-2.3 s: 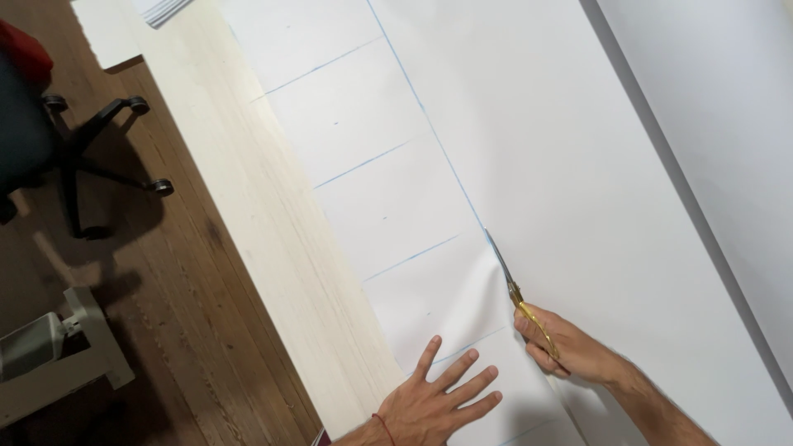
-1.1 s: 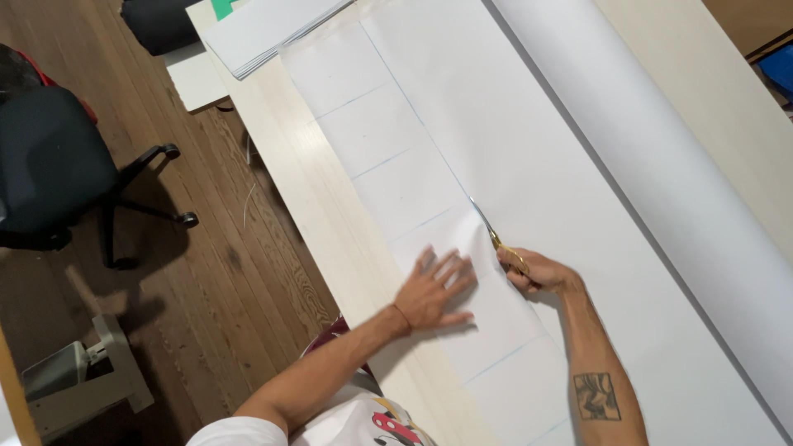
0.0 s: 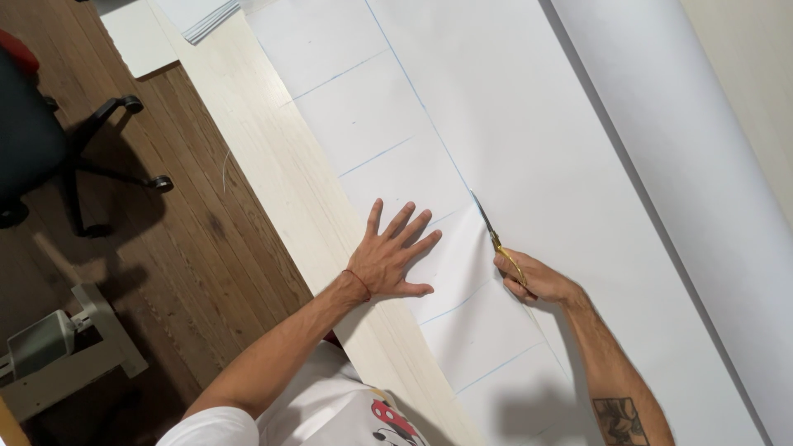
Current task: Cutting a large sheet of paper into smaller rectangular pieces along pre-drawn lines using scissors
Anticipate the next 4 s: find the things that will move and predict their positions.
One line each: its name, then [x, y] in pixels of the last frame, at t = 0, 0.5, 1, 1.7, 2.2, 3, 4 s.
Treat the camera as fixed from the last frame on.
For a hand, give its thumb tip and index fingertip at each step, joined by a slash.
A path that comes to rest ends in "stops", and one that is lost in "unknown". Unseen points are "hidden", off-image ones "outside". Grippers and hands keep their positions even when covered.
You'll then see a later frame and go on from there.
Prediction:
gold-handled scissors: [494, 238] [488, 227] [484, 214] [476, 197] [469, 183] [458, 164] [443, 133]
left hand: [433, 291]/[441, 234] [433, 290]/[442, 234] [433, 287]/[442, 232] [433, 284]/[441, 229] [433, 281]/[440, 228] [429, 281]/[439, 228] [419, 282]/[435, 226]
right hand: [494, 256]/[497, 275] [488, 246]/[489, 265] [483, 232]/[484, 253] [470, 211]/[478, 232] [466, 200]/[474, 220] [458, 180]/[463, 201] [441, 149]/[449, 173]

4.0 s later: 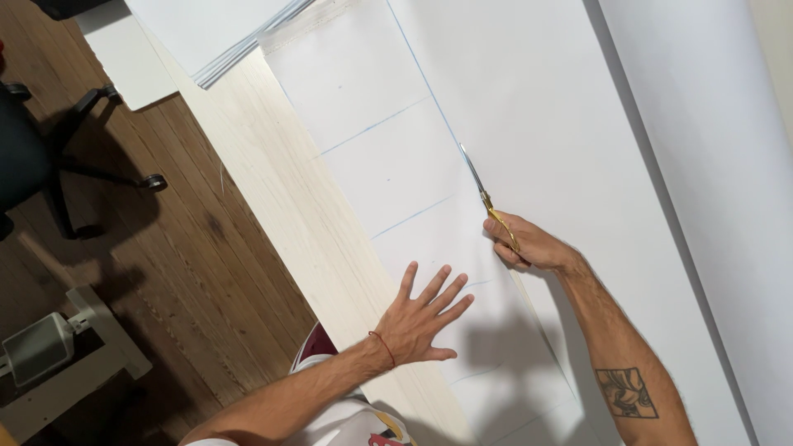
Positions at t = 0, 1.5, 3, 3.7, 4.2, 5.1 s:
gold-handled scissors: [486, 198] [463, 153] [435, 93] [420, 65] [412, 46] [396, 17]
left hand: [454, 353]/[473, 298] [445, 353]/[467, 297] [435, 349]/[459, 292] stops
right hand: [485, 219]/[490, 241] [459, 175]/[479, 193] [431, 117]/[456, 135] [415, 88]/[444, 109] [406, 67]/[432, 92] [392, 33]/[424, 62]

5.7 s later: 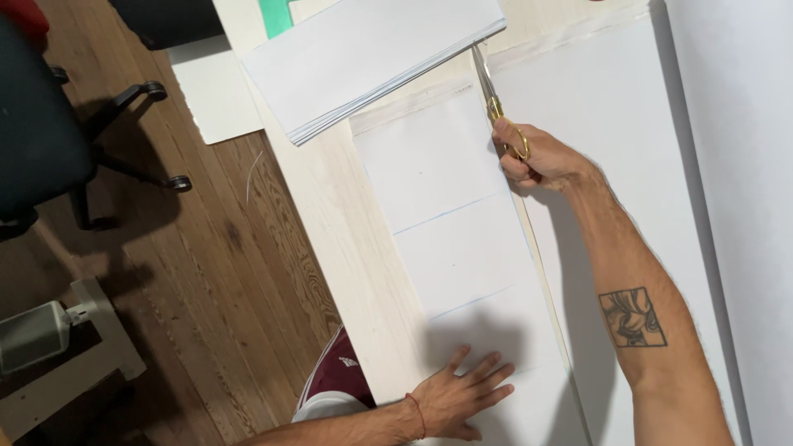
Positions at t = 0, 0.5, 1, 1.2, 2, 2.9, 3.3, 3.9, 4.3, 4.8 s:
gold-handled scissors: [494, 107] [560, 267] outside outside [267, 236] [295, 207] [298, 204] [315, 193] [328, 188] [339, 178]
long white paper strip with blue lines: [518, 378] [505, 402] [500, 343] [500, 343] [500, 343] [461, 298] [461, 302] [463, 307] stops
left hand: [474, 440]/[508, 385] outside/[504, 419] [404, 405]/[401, 384] [342, 318]/[334, 285] [329, 175]/[339, 155] [323, 173]/[350, 146] stops
right hand: [494, 118]/[516, 150] [597, 306]/[544, 303] outside outside [236, 247]/[215, 274] [267, 208]/[245, 216] [277, 209]/[252, 210] [293, 198]/[269, 198] [313, 195]/[283, 198] [324, 179]/[296, 188]

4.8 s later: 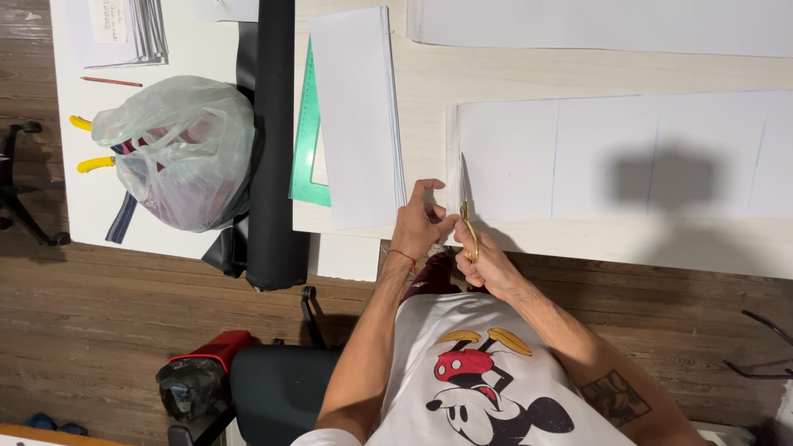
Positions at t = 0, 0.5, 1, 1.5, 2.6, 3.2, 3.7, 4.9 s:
gold-handled scissors: [465, 208] [465, 195] [467, 177] [466, 165] [524, 263] [557, 260] [555, 258] [556, 251]
long white paper strip with blue lines: [638, 156] [638, 157] [641, 157] [643, 156] [678, 175] [710, 190] [737, 181] [727, 176]
narrow paper offcut: hidden hidden [454, 162] [453, 162] [425, 128] stops
left hand: [453, 219]/[440, 191] [453, 224]/[441, 191] [453, 223]/[442, 192] [454, 224]/[442, 193] [445, 214]/[415, 184] [552, 233]/[548, 231] [558, 233]/[554, 227] [558, 230]/[555, 225]
right hand: [462, 220]/[456, 243] [457, 205]/[449, 230] [462, 186]/[454, 215] [457, 170]/[455, 195] [521, 284]/[503, 293] [553, 274]/[538, 288] [552, 274]/[531, 283] [553, 266]/[538, 283]

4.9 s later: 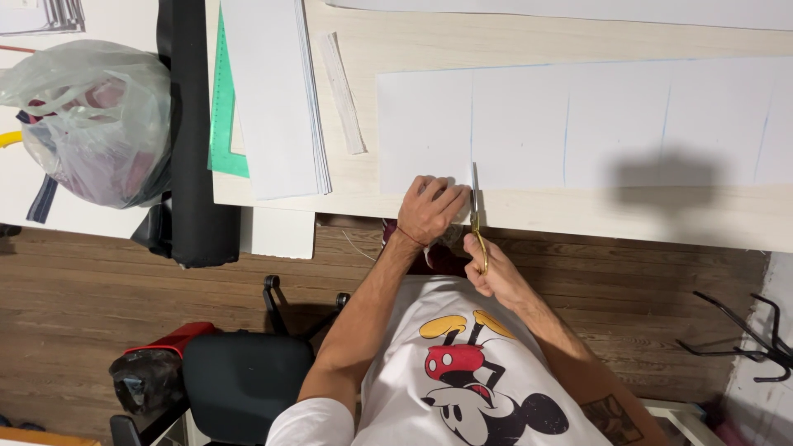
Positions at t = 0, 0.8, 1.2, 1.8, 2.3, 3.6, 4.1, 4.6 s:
gold-handled scissors: [476, 219] [474, 208] [474, 203] [475, 191] [472, 176] [476, 162] [475, 143] [475, 126]
long white paper strip with blue lines: [601, 125] [597, 122] [600, 123] [603, 121] [602, 120] [610, 118] [610, 116] [623, 111]
left hand: [468, 195]/[467, 191] [466, 195]/[465, 194] [467, 196]/[465, 195] [467, 195]/[464, 195] [464, 195]/[461, 195] [477, 222]/[472, 187] stops
right hand: [471, 234]/[461, 253] [471, 222]/[460, 244] [468, 217]/[459, 239] [469, 204]/[459, 229] [465, 183]/[459, 212] [466, 172]/[457, 194] [465, 144]/[463, 176] [465, 130]/[462, 158]

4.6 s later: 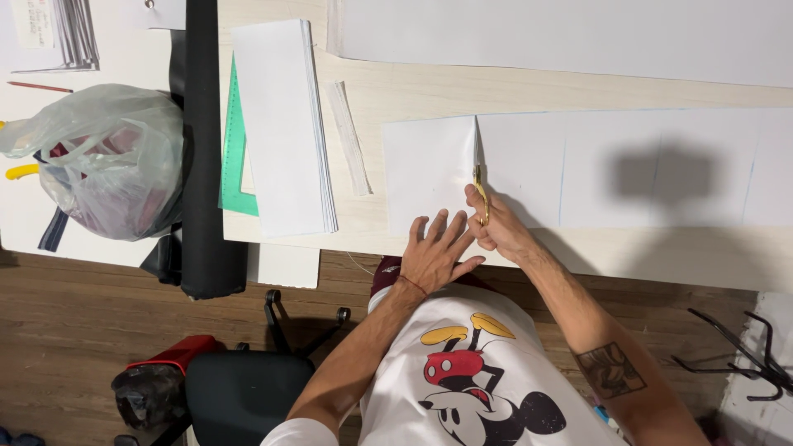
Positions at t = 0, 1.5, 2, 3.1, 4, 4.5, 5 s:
gold-handled scissors: [478, 173] [566, 276] [559, 263] [559, 263] [560, 246] [568, 239] [574, 224]
long white paper strip with blue lines: [619, 168] [720, 185] [720, 179] [727, 175] [734, 179] stops
small rectangular white paper piece: [430, 173] [403, 160] stops
left hand: [483, 258]/[477, 224] [559, 236]/[556, 232] [567, 233]/[562, 231] [571, 236]/[562, 235] stops
right hand: [469, 179]/[466, 201] [567, 298]/[551, 317] [559, 282]/[540, 295] [557, 281]/[545, 301] [557, 263]/[538, 282] [564, 252]/[549, 274] [570, 233]/[547, 251]

